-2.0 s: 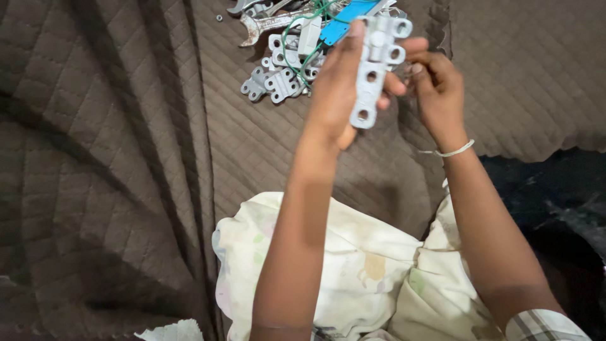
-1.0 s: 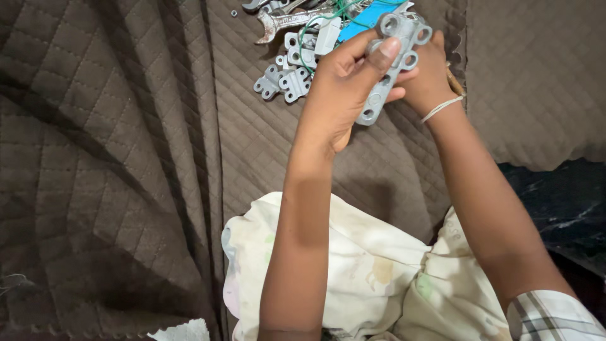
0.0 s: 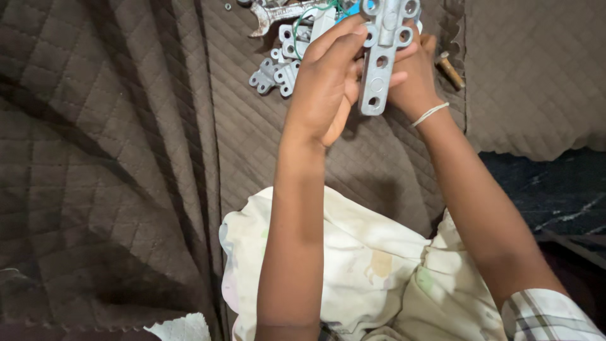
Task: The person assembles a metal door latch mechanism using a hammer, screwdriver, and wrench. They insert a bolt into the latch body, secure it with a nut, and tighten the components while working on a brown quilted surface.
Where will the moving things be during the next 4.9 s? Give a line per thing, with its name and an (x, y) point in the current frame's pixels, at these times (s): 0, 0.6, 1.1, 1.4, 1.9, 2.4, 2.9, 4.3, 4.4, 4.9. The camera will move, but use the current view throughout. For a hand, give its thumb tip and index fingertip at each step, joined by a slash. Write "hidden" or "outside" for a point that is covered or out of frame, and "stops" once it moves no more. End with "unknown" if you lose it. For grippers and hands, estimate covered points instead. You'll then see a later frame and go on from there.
grey metal latch bracket with holes: (383, 49) (385, 53) (398, 58) (395, 63) (398, 70) (399, 61) (412, 64) (396, 43) (396, 42) (386, 25)
small silver bolt: hidden hidden (416, 55) (411, 52) (400, 50) (402, 52) hidden (407, 44) (403, 46) (389, 43)
left hand: (356, 31)/(385, 14) (360, 35)/(385, 19) (385, 42)/(405, 30) (389, 45)/(407, 42) (396, 47)/(416, 44) (394, 41)/(414, 32) (406, 48)/(426, 26) (372, 50)/(381, 75) (383, 49)/(386, 80) (372, 52)/(376, 53)
right hand: (370, 58)/(374, 41) (380, 56)/(384, 54) (430, 71)/(434, 57) (416, 61)/(420, 53) (401, 61)/(406, 47) (418, 62)/(407, 44) (415, 58)/outside (392, 69)/(412, 70) (388, 70)/(404, 75) (366, 62)/(379, 68)

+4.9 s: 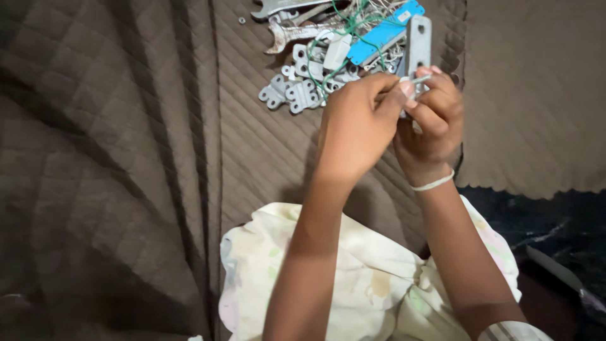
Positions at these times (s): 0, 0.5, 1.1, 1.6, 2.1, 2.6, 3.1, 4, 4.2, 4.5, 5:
grey metal latch bracket with holes: (419, 63) (300, 45) (351, 48) (389, 70) (399, 64) (416, 68) (415, 65) (452, 67) (459, 68) (464, 81) (475, 97)
small silver bolt: (419, 80) (304, 54) (349, 58) (388, 68) (390, 83) (402, 86) (403, 86) (424, 91) (428, 92) (435, 102) (448, 118)
grey-blue rectangular module: (424, 52) (424, 52) (433, 59) (436, 74) (425, 54) (429, 62) stops
left hand: (404, 86)/(404, 86) (289, 56)/(282, 47) (339, 55)/(337, 44) (375, 67)/(375, 57) (380, 77)/(375, 70) (393, 81)/(394, 72) (394, 79)/(392, 70) (419, 85)/(421, 76) (421, 87)/(424, 79) (425, 94)/(427, 85) (444, 110)/(449, 102)
right hand: (392, 93)/(408, 102) (384, 108)/(382, 97) (398, 111)/(401, 85) (412, 111)/(416, 105) (395, 105)/(403, 98) (398, 107)/(404, 90) (434, 101)/(437, 91) (431, 111)/(442, 82) (437, 108)/(448, 86) (431, 113)/(455, 99) (443, 135)/(465, 112)

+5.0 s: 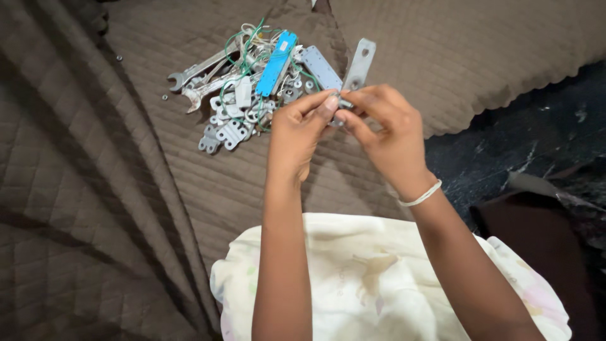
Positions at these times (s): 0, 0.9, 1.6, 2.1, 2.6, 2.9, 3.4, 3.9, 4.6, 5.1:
grey metal latch bracket with holes: (354, 80) (342, 80) (282, 77) (279, 77) (240, 75) (220, 78) (169, 82) (176, 79) (254, 72) (290, 76)
small silver bolt: (345, 103) (325, 98) (273, 96) (268, 94) (227, 91) (205, 92) (165, 104) (170, 100) (243, 92) (279, 85)
left hand: (335, 99)/(341, 91) (320, 97)/(328, 90) (267, 99)/(277, 89) (263, 96)/(267, 82) (219, 91)/(223, 79) (200, 100)/(203, 84) (161, 110)/(163, 95) (165, 110)/(168, 91) (237, 94)/(243, 80) (273, 88)/(276, 76)
right hand: (340, 117)/(343, 94) (350, 100)/(338, 86) (351, 159)/(357, 141) (354, 105)/(372, 88) (362, 106)/(374, 90) (372, 115)/(374, 110) (270, 138)/(268, 134) (262, 133)/(269, 125) (306, 154)/(306, 140) (309, 173)/(310, 170)

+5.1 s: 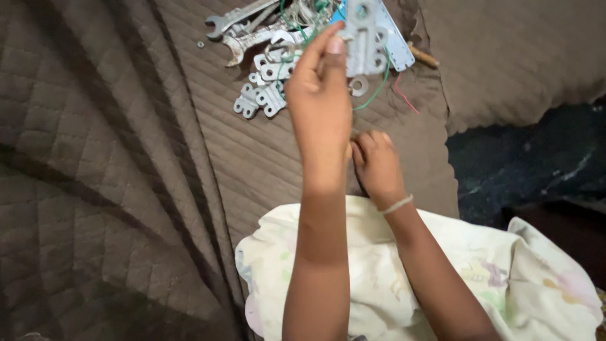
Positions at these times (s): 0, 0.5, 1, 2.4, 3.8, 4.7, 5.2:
grey metal latch bracket with holes: (362, 24) (372, 19) (361, 23) (356, 38) (377, 29) (388, 30) (386, 32)
small silver bolt: (345, 36) (357, 43) (353, 53) (351, 61) (366, 49) (372, 52) (371, 52)
small silver nut: hidden (410, 61) (362, 51) (359, 62) (376, 50) (382, 52) (381, 52)
left hand: (338, 40)/(342, 23) (347, 48)/(351, 30) (339, 54)/(339, 35) (332, 56)/(329, 42) (353, 41)/(348, 32) (361, 46)/(359, 37) (358, 46)/(358, 36)
right hand: (352, 145)/(353, 141) (411, 67)/(427, 51) (364, 61)/outside (355, 69)/(362, 60) (383, 48)/(378, 37) (372, 62)/(386, 44) (377, 62)/(393, 49)

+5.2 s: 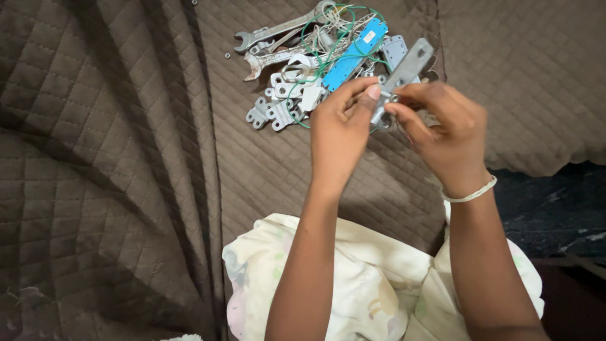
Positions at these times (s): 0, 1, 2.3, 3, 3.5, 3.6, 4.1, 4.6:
right hand: (389, 105)/(404, 97) (398, 108)/(394, 92) (396, 112)/(400, 97) (387, 109)/(403, 98) (389, 119)/(410, 87) (394, 109)/(408, 99) (401, 107)/(410, 84) (391, 112)/(403, 94)

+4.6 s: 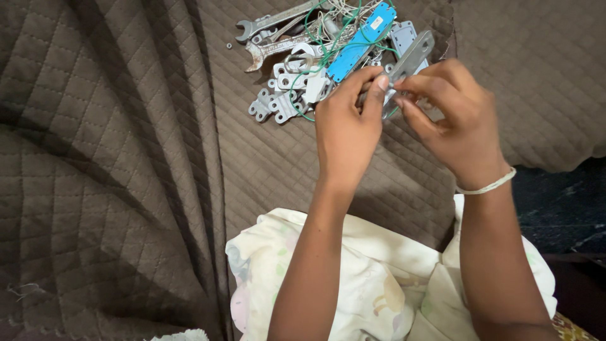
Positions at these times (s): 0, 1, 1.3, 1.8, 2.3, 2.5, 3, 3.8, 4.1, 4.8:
grey metal latch bracket with holes: (403, 71) (400, 69) (404, 63) (397, 72) (404, 66) (404, 66) (418, 72) (410, 75) (407, 79) (405, 75)
small silver nut: (398, 90) (395, 88) (396, 88) (385, 93) (389, 90) (391, 91) (396, 93) (389, 92) (388, 98) (388, 93)
left hand: (383, 79)/(378, 69) (378, 81)/(374, 70) (379, 82)/(371, 65) (372, 87)/(378, 83) (375, 85)/(379, 81) (377, 86)/(379, 80) (383, 87)/(384, 81) (378, 86)/(359, 63) (378, 89)/(378, 77) (375, 87)/(376, 77)
right hand: (394, 103)/(407, 84) (388, 111)/(412, 74) (397, 99)/(405, 88) (389, 98)/(394, 91) (380, 107)/(402, 81) (389, 100)/(400, 87) (386, 116)/(408, 105) (387, 119)/(411, 117) (387, 122)/(397, 96) (389, 132)/(396, 95)

